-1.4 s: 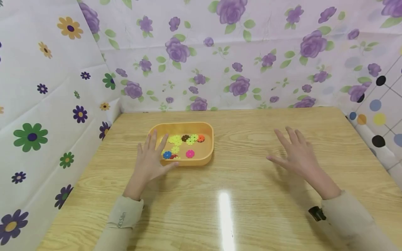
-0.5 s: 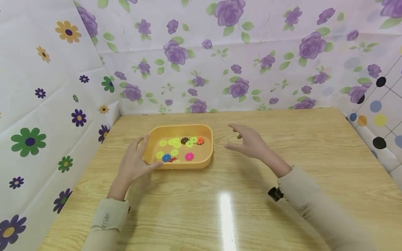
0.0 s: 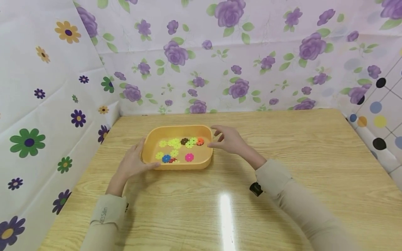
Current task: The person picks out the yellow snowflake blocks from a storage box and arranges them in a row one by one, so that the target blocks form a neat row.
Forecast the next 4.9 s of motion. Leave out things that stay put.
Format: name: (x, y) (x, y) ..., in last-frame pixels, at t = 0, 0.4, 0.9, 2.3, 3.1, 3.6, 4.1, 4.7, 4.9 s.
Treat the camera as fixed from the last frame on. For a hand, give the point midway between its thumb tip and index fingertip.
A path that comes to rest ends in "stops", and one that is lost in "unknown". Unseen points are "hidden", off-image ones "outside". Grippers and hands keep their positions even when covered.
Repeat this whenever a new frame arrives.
right hand: (207, 136) (196, 137) (189, 138) (194, 141) (194, 144) (192, 144) (190, 142) stops

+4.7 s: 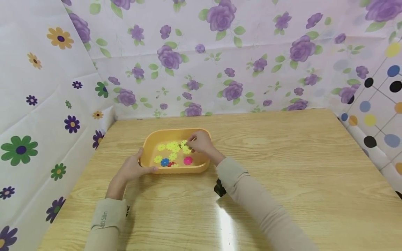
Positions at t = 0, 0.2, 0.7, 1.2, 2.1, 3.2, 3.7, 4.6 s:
yellow snowflake block: (184, 144) (185, 144) (191, 144) (202, 139) (219, 137) (229, 143) stops
right hand: (185, 144) (186, 144) (192, 143) (202, 138) (219, 136) (229, 135) (220, 130) (196, 131)

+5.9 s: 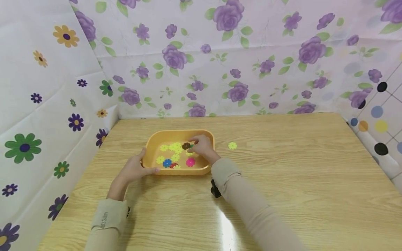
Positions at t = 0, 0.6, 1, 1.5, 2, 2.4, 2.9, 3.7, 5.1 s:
yellow snowflake block: (190, 152) (190, 152) (190, 152) (191, 150) (191, 148) (187, 145) (189, 143) (208, 138) (241, 145)
right hand: (186, 146) (187, 150) (188, 150) (192, 149) (192, 144) (187, 141) (189, 139) (207, 133) (240, 141)

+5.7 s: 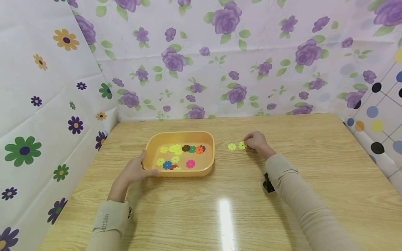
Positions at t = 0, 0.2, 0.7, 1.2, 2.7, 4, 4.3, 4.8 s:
right hand: (241, 142) (242, 141) (236, 136) (229, 132) (181, 146) (169, 155) (174, 157) (173, 159)

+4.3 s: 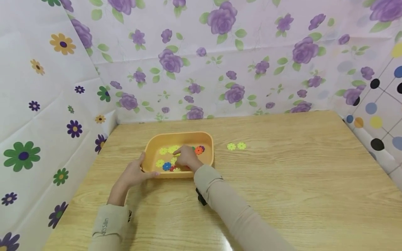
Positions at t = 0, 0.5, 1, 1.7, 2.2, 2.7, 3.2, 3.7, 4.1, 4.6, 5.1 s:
yellow snowflake block: (174, 160) (174, 160) (177, 159) (176, 158) (178, 156) (183, 152) (192, 147) (206, 144) (217, 142) (232, 139) (243, 137)
right hand: (173, 158) (173, 160) (177, 157) (175, 155) (177, 152) (182, 148) (190, 143) (204, 140) (215, 139) (230, 134) (240, 133)

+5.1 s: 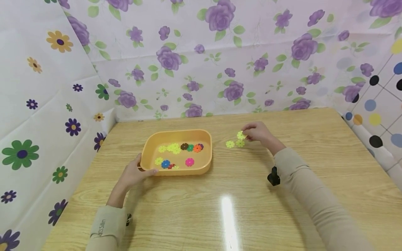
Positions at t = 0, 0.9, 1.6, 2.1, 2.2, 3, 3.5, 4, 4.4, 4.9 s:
yellow snowflake block: (241, 135) (251, 142) stops
right hand: (239, 131) (249, 138) (248, 133) (239, 131) (237, 131) (205, 136) (191, 140) (180, 146) (172, 149) (163, 156)

